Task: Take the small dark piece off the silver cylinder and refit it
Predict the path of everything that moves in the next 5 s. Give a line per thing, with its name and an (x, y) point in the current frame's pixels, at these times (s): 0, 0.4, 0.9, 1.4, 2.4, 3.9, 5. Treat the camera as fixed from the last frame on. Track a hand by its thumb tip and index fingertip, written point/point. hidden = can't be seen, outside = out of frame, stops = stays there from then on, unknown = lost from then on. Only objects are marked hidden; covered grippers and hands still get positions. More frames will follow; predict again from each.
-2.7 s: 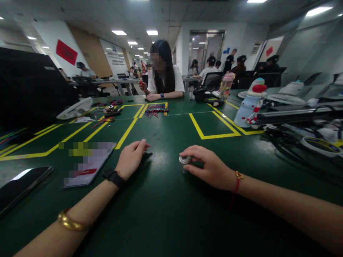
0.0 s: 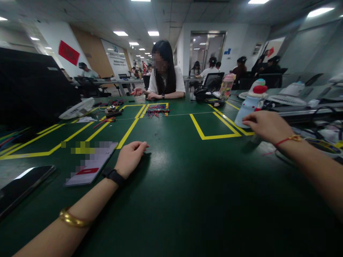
silver metal cylinder: (256, 139) (256, 139) (256, 139) (257, 137) (186, 162) (257, 139) (256, 134)
small dark ring-shaped piece: hidden hidden hidden hidden (186, 157) (181, 168) hidden
left hand: (147, 143)/(148, 147) (147, 143)/(149, 147) (147, 143)/(148, 148) (147, 143)/(149, 147) (178, 154)/(182, 152) (143, 141)/(144, 144) (144, 143)/(146, 146)
right hand: (242, 125)/(242, 125) (259, 128)/(264, 128) (258, 130)/(264, 130) (259, 135)/(264, 133) (187, 173)/(187, 154) (252, 135)/(260, 130) (261, 126)/(262, 125)

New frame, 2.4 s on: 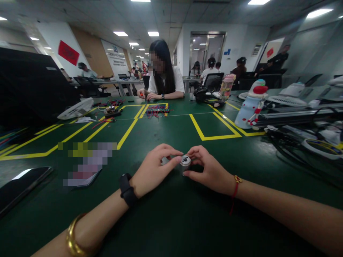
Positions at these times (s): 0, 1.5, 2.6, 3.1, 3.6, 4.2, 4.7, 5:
silver metal cylinder: (185, 163) (258, 140) (257, 135) (257, 135) (257, 135) (254, 135) (186, 164) (184, 167)
small dark ring-shaped piece: (185, 158) (181, 170) hidden hidden hidden hidden (186, 160) (184, 163)
left hand: (178, 156)/(182, 154) (142, 142)/(144, 145) (143, 144)/(145, 147) (143, 144)/(145, 147) (143, 143)/(145, 147) (144, 144)/(145, 147) (146, 144)/(147, 147) (176, 157)/(180, 156)
right hand: (187, 175)/(187, 156) (253, 136)/(261, 131) (262, 127)/(263, 126) (261, 124)/(263, 126) (259, 126)/(263, 128) (250, 133)/(258, 127) (187, 174)/(184, 159) (186, 179)/(186, 157)

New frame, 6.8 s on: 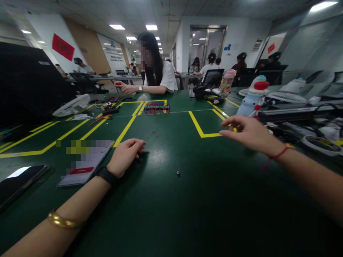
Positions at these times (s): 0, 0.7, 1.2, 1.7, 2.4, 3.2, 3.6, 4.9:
silver metal cylinder: (234, 147) (263, 137) (263, 137) (263, 137) (260, 137) (188, 164) (188, 164) hidden
small dark ring-shaped piece: (178, 173) (259, 123) (266, 127) hidden hidden (189, 159) (189, 157) (181, 169)
left hand: (145, 142)/(146, 145) (145, 142)/(146, 144) (145, 142)/(146, 144) (144, 142)/(146, 145) (144, 143)/(146, 145) (156, 145)/(159, 146) (188, 157)/(191, 156) (138, 140)/(140, 142)
right hand: (223, 136)/(223, 129) (259, 124)/(258, 123) (269, 129)/(269, 128) (267, 131)/(270, 130) (261, 137)/(266, 132) (191, 174)/(186, 155) (188, 177)/(185, 159) (239, 133)/(245, 125)

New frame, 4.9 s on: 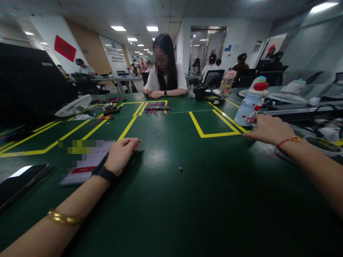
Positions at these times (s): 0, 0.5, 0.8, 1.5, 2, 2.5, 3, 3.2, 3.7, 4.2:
small dark ring-shaped piece: (181, 169) (210, 153) (227, 143) (259, 125) (257, 126) (256, 125) (256, 126) (256, 126) hidden hidden
right hand: (239, 133)/(245, 126) (193, 164)/(191, 165) (225, 124)/(220, 124) (259, 127)/(261, 126) (258, 127)/(259, 126) (258, 127)/(258, 126) (259, 128)/(258, 127) (258, 128)/(257, 126) (257, 130)/(259, 127) unknown

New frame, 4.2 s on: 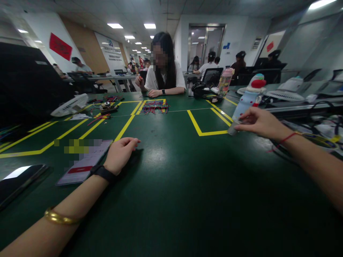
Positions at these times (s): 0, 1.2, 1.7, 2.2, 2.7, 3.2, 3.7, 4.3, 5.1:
silver metal cylinder: hidden (186, 162) (195, 153) (229, 141) (254, 133) (254, 133) (254, 133) (254, 133) (241, 130)
small dark ring-shaped piece: hidden (176, 159) (179, 169) (179, 169) hidden hidden hidden hidden hidden
left hand: (138, 140)/(140, 142) (177, 160)/(178, 159) (169, 157)/(169, 155) (142, 140)/(144, 143) stops

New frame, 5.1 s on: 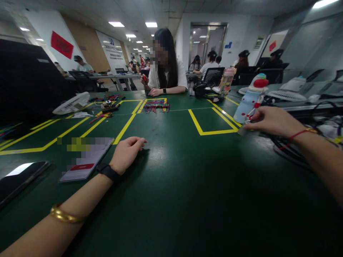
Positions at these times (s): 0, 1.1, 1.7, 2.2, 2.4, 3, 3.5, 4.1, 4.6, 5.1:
silver metal cylinder: (243, 129) (186, 161) (200, 149) (254, 133) (254, 135) (259, 133) (264, 132) stops
small dark ring-shaped piece: hidden (180, 149) (178, 168) (178, 168) (178, 168) (178, 168) (222, 140) (266, 112) hidden hidden
left hand: (145, 140)/(147, 142) (178, 152)/(180, 152) (163, 149)/(167, 149) (146, 139)/(149, 143) stops
right hand: (243, 128)/(253, 123) (187, 171)/(187, 154) (199, 154)/(199, 141) (250, 132)/(258, 125) (250, 133)/(259, 126) (230, 129)/(234, 124) (202, 152)/(189, 153) (268, 112)/(272, 110) (259, 125)/(265, 124) (262, 127)/(268, 125)

